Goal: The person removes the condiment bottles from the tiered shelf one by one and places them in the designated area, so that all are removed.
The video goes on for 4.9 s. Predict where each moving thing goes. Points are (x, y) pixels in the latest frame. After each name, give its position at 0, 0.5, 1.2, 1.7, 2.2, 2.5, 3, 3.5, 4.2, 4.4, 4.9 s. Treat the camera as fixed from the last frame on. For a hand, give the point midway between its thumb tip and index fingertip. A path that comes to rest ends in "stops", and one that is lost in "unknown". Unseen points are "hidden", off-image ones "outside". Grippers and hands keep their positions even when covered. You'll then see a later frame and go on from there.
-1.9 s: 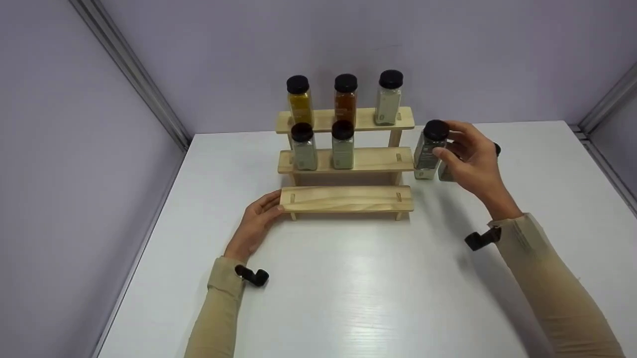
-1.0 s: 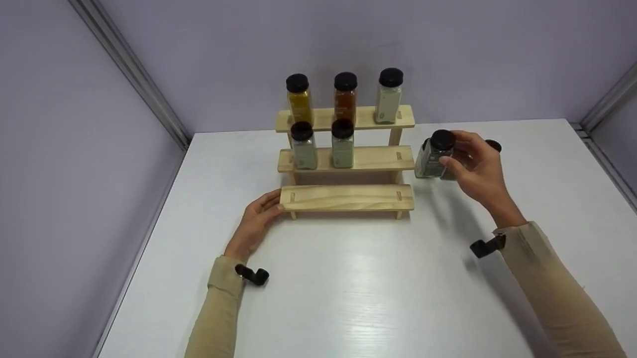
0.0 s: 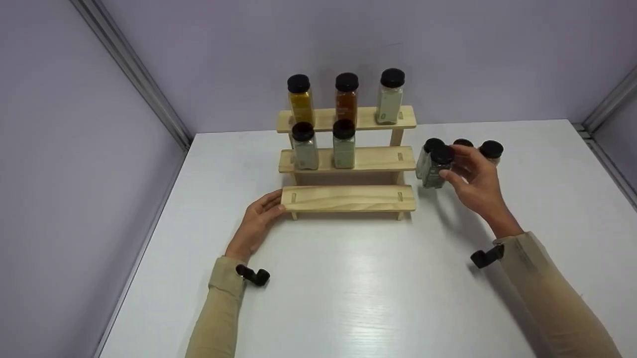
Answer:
right hand: (443, 159) (441, 164) (440, 166) (439, 168) (440, 168) (442, 164) (440, 154) (417, 149) (381, 145) (373, 146) (361, 148)

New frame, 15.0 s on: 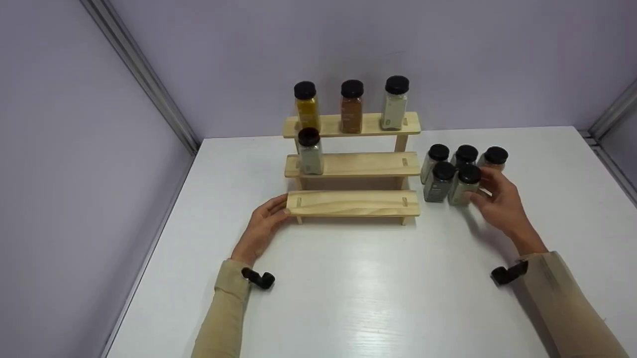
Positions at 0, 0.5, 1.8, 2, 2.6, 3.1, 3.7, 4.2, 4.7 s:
right hand: (467, 181) (469, 181) (450, 153) (435, 150) (394, 149) (365, 147) (340, 148) (325, 149) (315, 148)

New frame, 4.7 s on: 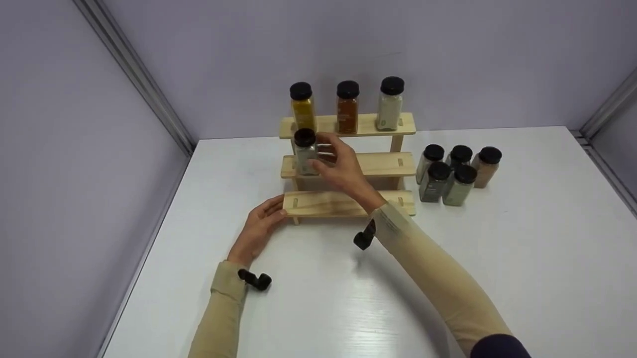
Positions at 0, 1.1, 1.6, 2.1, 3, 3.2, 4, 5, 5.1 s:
black-capped jar of grayish spice: (307, 152) (319, 154) (335, 157) (353, 151) (382, 148) (389, 149) (417, 151) (454, 150) (456, 151)
right hand: (311, 149) (324, 150) (338, 152) (356, 146) (388, 145) (394, 146) (423, 148) (458, 147) (461, 148)

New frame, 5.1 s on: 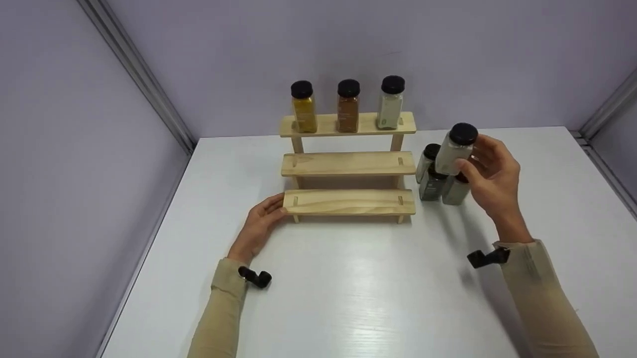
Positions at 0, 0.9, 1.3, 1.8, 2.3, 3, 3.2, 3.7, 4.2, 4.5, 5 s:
black-capped jar of grayish spice: (456, 150) (493, 149) (501, 152) (504, 156) (504, 164) (495, 173) (493, 176) (488, 186) stops
right hand: (461, 147) (498, 147) (507, 149) (509, 154) (507, 161) (500, 171) (498, 175) (493, 182) stops

